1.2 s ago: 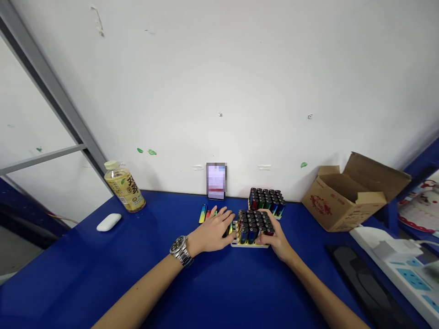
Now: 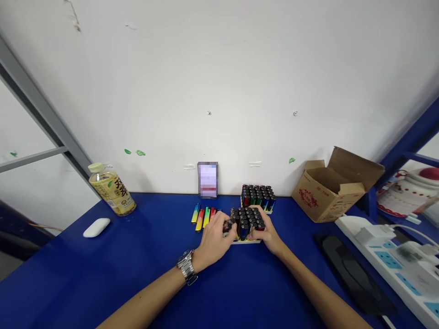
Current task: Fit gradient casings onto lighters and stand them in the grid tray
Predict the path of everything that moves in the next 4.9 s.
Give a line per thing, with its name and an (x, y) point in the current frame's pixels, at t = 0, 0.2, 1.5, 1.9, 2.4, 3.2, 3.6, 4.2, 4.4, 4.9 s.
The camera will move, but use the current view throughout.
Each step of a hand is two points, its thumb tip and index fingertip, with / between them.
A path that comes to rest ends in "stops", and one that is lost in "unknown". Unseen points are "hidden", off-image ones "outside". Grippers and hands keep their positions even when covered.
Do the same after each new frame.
white-gold gradient lighter: hidden hidden hidden (211, 237) (223, 251) (223, 251) (223, 251) (221, 241) (218, 236) (224, 226)
yellow-gold gradient lighter: hidden hidden hidden (207, 240) (212, 246) (212, 246) (212, 246) (210, 241) (208, 236) (208, 232)
pink-gold gradient lighter: hidden hidden (231, 217) (208, 220) (203, 239) (201, 228) stops
silver-gold gradient lighter: hidden hidden hidden hidden (191, 253) (160, 281) (172, 237) (186, 222) (186, 218) (186, 222)
left hand: (233, 224)/(231, 228) (225, 215)/(221, 218) (239, 221)/(238, 216) (221, 224)/(207, 231) (210, 234)/(199, 236) (184, 247)/(178, 251) (177, 234)/(174, 235) (220, 243)/(219, 219) (216, 237)/(216, 216) (247, 232)/(247, 227)

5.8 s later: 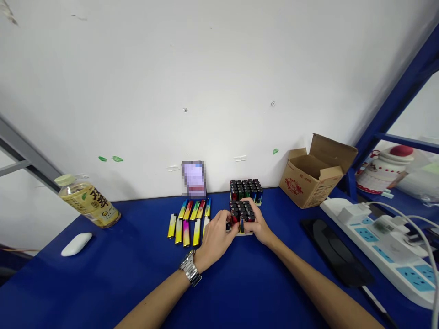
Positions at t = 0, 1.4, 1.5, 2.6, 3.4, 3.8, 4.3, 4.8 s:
white grid tray: (242, 231) (233, 226) (234, 226) (233, 224) (233, 225) (233, 225) (233, 224) (245, 230)
bunch of red-gold lighters: (231, 222) (215, 213) (220, 210) (193, 221) (186, 226) (188, 227) (190, 224) (190, 224)
left hand: (236, 222)/(233, 222) (221, 204)/(217, 200) (229, 208)/(225, 198) (206, 215)/(197, 214) (186, 209)/(183, 208) (183, 215)/(183, 212) (213, 224)/(214, 225) (235, 218)/(237, 217)

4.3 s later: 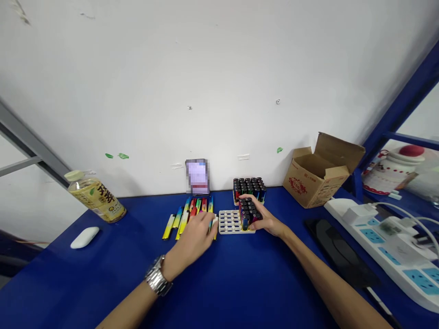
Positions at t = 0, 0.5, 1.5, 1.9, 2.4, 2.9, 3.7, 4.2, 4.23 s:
white grid tray: (236, 222) (248, 228) (246, 229) (238, 227) stops
bunch of multicolour gradient lighters: hidden (235, 214) (242, 213) (226, 208) (221, 210) (225, 209) (200, 212) (202, 217) (202, 218)
left hand: (216, 222)/(217, 223) (238, 216)/(240, 215) (245, 215)/(243, 213) (223, 196)/(222, 202) (224, 197)/(221, 201) (234, 203)/(230, 200) (213, 202)/(204, 205) (210, 207)/(201, 207) (209, 207)/(201, 207)

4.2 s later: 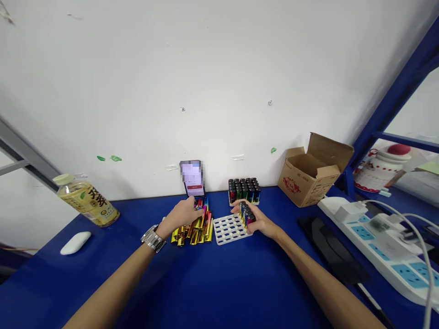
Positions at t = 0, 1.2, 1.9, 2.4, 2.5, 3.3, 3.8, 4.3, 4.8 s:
white grid tray: (232, 228) (232, 227) (237, 226) (246, 238) stops
bunch of multicolour gradient lighters: (198, 219) (199, 230) (192, 219) stops
small bunch of gold gradient lighters: hidden hidden hidden (264, 223) (254, 233) (246, 236) (241, 225) (221, 215) (222, 211)
left hand: (204, 208)/(196, 208) (204, 208)/(201, 213) (233, 248)/(237, 224) (223, 224)/(227, 225) (226, 230)/(227, 227) (221, 237)/(216, 239) (217, 240)/(221, 232) (197, 212)/(198, 214) (190, 176)/(190, 179)
right hand: (252, 231)/(235, 206) (247, 235)/(236, 210) (248, 247)/(246, 236) (257, 225)/(256, 227) (245, 241)/(244, 234) (235, 237)/(240, 240) (235, 217)/(241, 225) (218, 205)/(223, 210) (217, 203)/(217, 201)

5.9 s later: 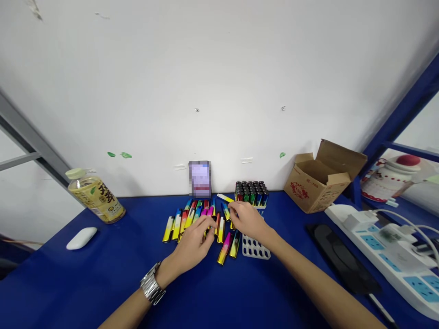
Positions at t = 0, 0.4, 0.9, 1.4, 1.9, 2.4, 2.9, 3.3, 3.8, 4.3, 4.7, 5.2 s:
magenta-gold gradient lighter: (225, 248) (226, 245) (222, 251) (225, 237) (255, 220) (250, 216) (232, 221) (235, 223) stops
blue-gold gradient lighter: (235, 243) (235, 243) (235, 243) (235, 243) (225, 247) (226, 250) (224, 257) (221, 256) (239, 231) (250, 219) (258, 212) (252, 225)
left hand: (212, 228)/(217, 231) (225, 253)/(219, 252) (222, 257)/(216, 262) (227, 249)/(218, 258) (230, 253)/(226, 257) (228, 255)/(223, 261) (224, 258)/(219, 265) (218, 259)/(214, 265) (228, 262)/(225, 264) (230, 260)/(230, 267) (228, 259)/(230, 264) (224, 254)/(227, 241)
right hand: (232, 210)/(229, 212) (262, 250)/(246, 231) (266, 255)/(240, 246) (253, 259)/(234, 244) (249, 216)/(246, 219) (248, 206)/(250, 223) (231, 218)/(227, 221) (231, 225)/(226, 225) (232, 231)/(229, 231) (249, 209)/(259, 222) (245, 208)/(256, 222) (241, 220)/(251, 224)

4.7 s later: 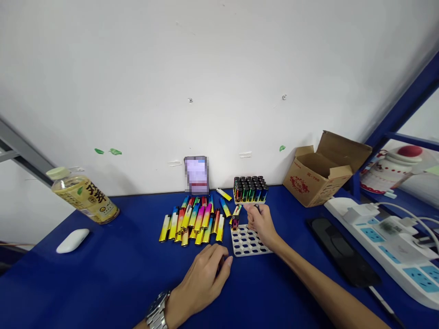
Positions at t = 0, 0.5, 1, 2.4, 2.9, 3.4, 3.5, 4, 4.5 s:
blue-gold gradient lighter: (257, 208) (252, 223) (237, 224) (235, 228) stops
white-gold gradient lighter: (220, 228) (221, 228) (224, 252) (260, 209) (259, 210) (244, 215) (241, 216) (238, 231) (237, 233)
red-gold gradient lighter: (216, 222) (216, 222) (216, 222) (216, 222) (217, 220) (221, 244) (221, 244) (219, 245) (233, 233)
left hand: (227, 258)/(230, 263) (223, 253)/(226, 239) (222, 256)/(217, 264) (230, 257)/(227, 271) (222, 248)/(223, 229) (220, 247)/(219, 237) (219, 248)/(220, 243) (219, 246)/(223, 240) (223, 246)/(233, 233)
right hand: (244, 204)/(256, 219) (240, 218)/(250, 222) (229, 230)/(237, 223) (258, 197)/(261, 216) (257, 195)/(256, 217) (247, 212)/(240, 213) (245, 216)/(239, 216) (238, 229)/(242, 236) (232, 237)/(223, 231)

